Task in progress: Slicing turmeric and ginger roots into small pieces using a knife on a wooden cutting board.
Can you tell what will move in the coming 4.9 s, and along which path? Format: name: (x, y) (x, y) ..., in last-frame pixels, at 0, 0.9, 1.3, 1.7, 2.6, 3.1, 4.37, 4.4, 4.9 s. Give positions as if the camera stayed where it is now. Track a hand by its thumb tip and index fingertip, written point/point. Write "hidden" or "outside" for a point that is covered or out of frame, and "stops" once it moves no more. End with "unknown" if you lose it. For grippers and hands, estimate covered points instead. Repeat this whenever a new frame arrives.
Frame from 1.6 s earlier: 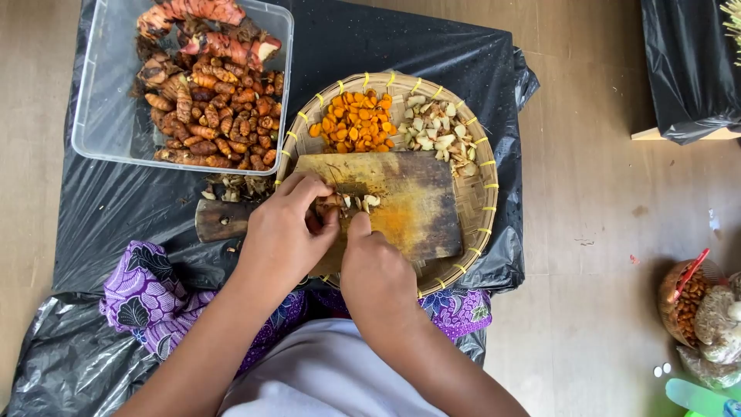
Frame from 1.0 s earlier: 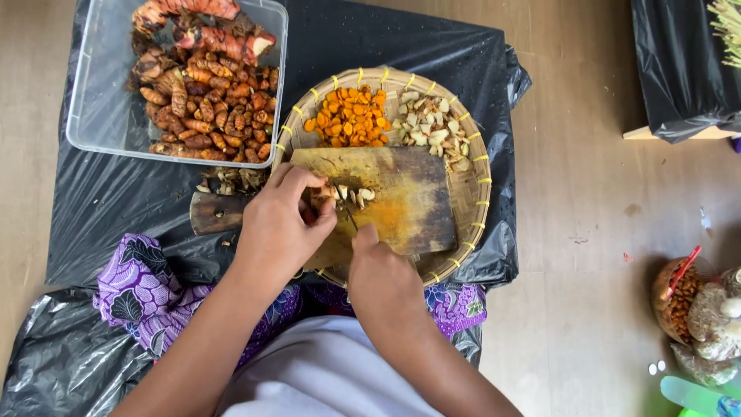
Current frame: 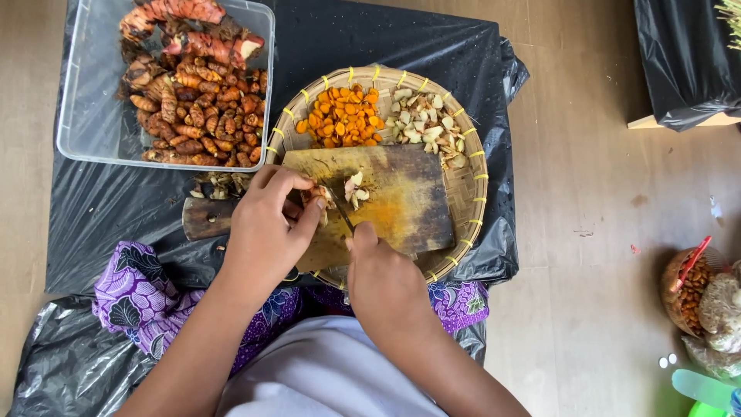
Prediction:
knife with dark wooden handle: (350, 226) (344, 221) (343, 200) (351, 212) (350, 225) (343, 199) (349, 225) stops
right hand: (356, 251)/(366, 247) (371, 251)/(368, 242) (356, 230)/(353, 220) (365, 242)/(365, 237) (357, 248)/(368, 246) (354, 235)/(357, 205) (357, 245)/(369, 245) (358, 244)/(369, 244) (374, 249)/(370, 239)

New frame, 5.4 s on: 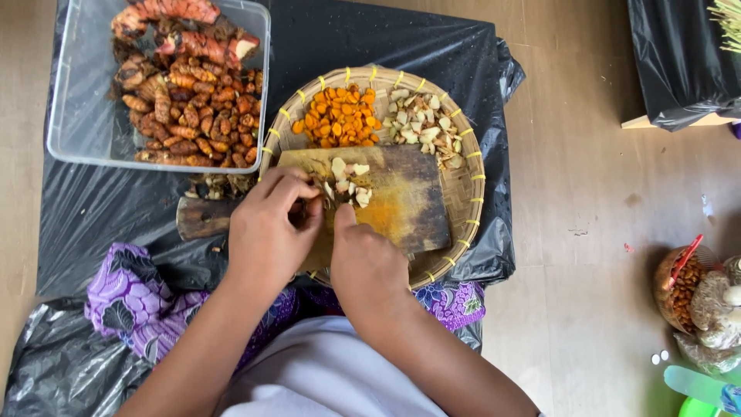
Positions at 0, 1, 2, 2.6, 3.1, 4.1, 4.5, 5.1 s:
knife with dark wooden handle: (339, 205) (341, 208) (354, 227) (345, 219) (353, 215) (347, 218) (341, 201) (345, 210)
left hand: (315, 202)/(313, 197) (317, 191)/(315, 176) (310, 200)/(301, 180) (316, 210)/(311, 179) (320, 204)/(315, 175) (324, 221)/(317, 179) (327, 215)/(319, 177) (328, 213)/(319, 177)
right hand: (355, 238)/(354, 215) (347, 228)/(352, 225) (361, 253)/(360, 220) (350, 246)/(361, 238) (358, 231)/(369, 233) (352, 241)/(364, 239) (352, 236)/(355, 217) (348, 237)/(359, 218)

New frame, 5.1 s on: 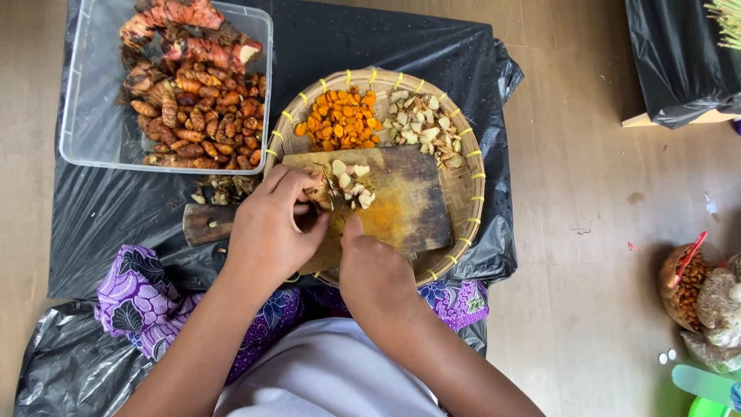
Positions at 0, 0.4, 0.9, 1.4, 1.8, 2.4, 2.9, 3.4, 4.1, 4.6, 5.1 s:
knife with dark wooden handle: (346, 214) (338, 198) (339, 203) (359, 225) (346, 221) (346, 219) (341, 210) (346, 216) (343, 209) (334, 195) (353, 219)
left hand: (330, 217)/(320, 182) (330, 213)/(319, 180) (322, 221)/(312, 185) (304, 230)/(321, 185) (314, 222)/(319, 185) (321, 226)/(319, 188) (321, 225)/(323, 188) (324, 213)/(320, 180) (321, 206)/(316, 175) (324, 208)/(313, 179) (324, 213)/(313, 184)
right hand: (349, 240)/(360, 223) (351, 227)/(352, 197) (349, 239)/(353, 228) (367, 253)/(379, 253) (348, 234)/(358, 238) (352, 239)/(365, 237) (354, 242)/(361, 232) (347, 239)/(361, 230) (345, 232)/(359, 211) (347, 222)/(348, 196) (355, 237)/(368, 234)

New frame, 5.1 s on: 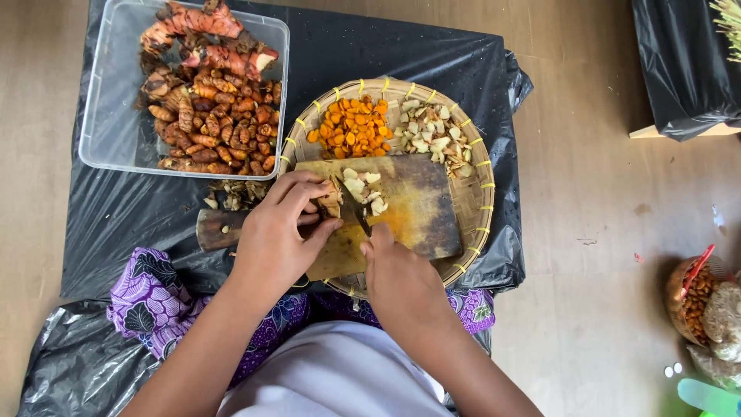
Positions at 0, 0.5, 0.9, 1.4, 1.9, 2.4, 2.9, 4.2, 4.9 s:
knife with dark wooden handle: (365, 226) (361, 227) (358, 225) (358, 225) (352, 211) (357, 221) (358, 215) (350, 212) (356, 234)
right hand: (367, 244)/(379, 241) (366, 250)/(382, 243) (366, 250)/(377, 251) (370, 249)/(378, 245) (367, 246)/(368, 215) (372, 254)/(373, 224) (366, 241)/(372, 223) (356, 232)/(361, 226) (374, 269)/(375, 239)

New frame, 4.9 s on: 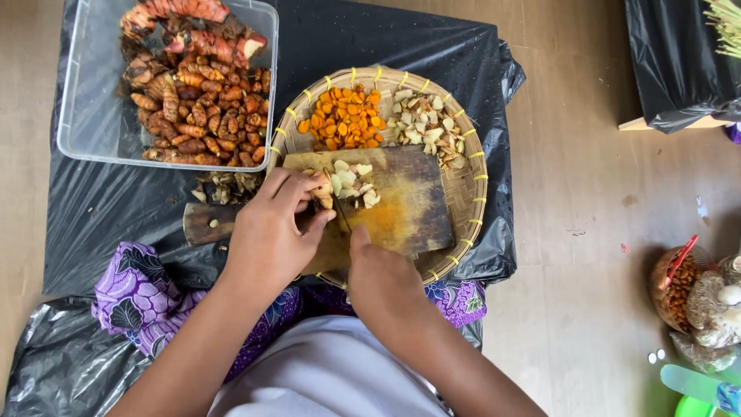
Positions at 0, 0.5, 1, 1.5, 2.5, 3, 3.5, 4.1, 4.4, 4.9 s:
knife with dark wooden handle: (347, 227) (346, 224) (343, 211) (354, 226) (352, 222) (348, 221) (350, 223) (355, 217) (344, 214) (329, 215)
knobby ginger root: (321, 192) (315, 189) (313, 188) (313, 182) (312, 191) (310, 199) (302, 196) (307, 195) (283, 189) (148, 33)
left hand: (329, 213)/(318, 184) (322, 213)/(315, 181) (321, 213)/(316, 173) (313, 210)/(309, 169) (312, 219)/(306, 167) (314, 232)/(308, 181) (303, 227)/(306, 181) (304, 216)/(305, 171) (278, 212)/(272, 172) (125, 55)/(81, 1)
right hand: (365, 262)/(366, 232) (356, 249)/(362, 237) (354, 234)/(360, 222) (367, 253)/(373, 241) (359, 239)/(361, 208) (355, 237)/(356, 212) (359, 244)/(364, 216) (356, 246)/(362, 210) (358, 250)/(350, 208) (313, 230)/(318, 192)

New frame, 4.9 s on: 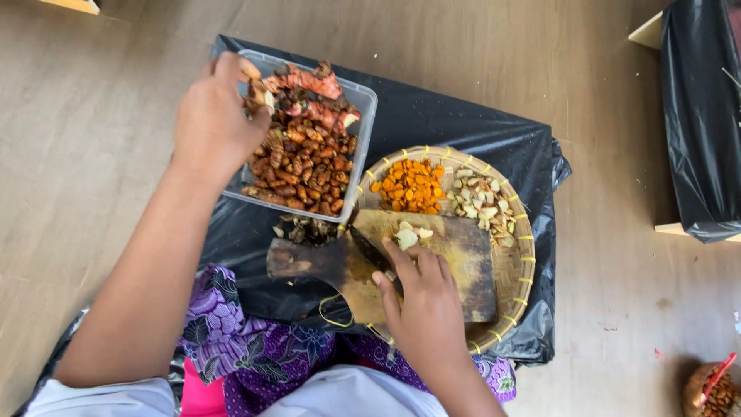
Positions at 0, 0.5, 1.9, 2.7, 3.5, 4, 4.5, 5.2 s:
knife with dark wooden handle: (380, 263) (411, 291) (411, 291) (411, 291) (411, 291) (411, 291) (398, 247) (340, 179)
knobby ginger root: (257, 91) (281, 105) (257, 92) stops
handful of pale ginger slices: (410, 235) hidden (425, 252) (502, 219) (482, 202) stops
left hand: (253, 112)/(239, 73) (274, 117)/(266, 94) (417, 262)/(420, 237) (504, 208)/(521, 210) (482, 238)/(484, 230) (442, 244)/(457, 210) (270, 166)/(264, 139) (288, 180)/(295, 154)
right hand: (379, 276)/(389, 243) (301, 142)/(295, 139) (434, 261)/(435, 238) (536, 239)/(530, 222) (528, 234)/(518, 227) (461, 258)/(474, 214) (407, 271)/(402, 236) (333, 201)/(338, 178)

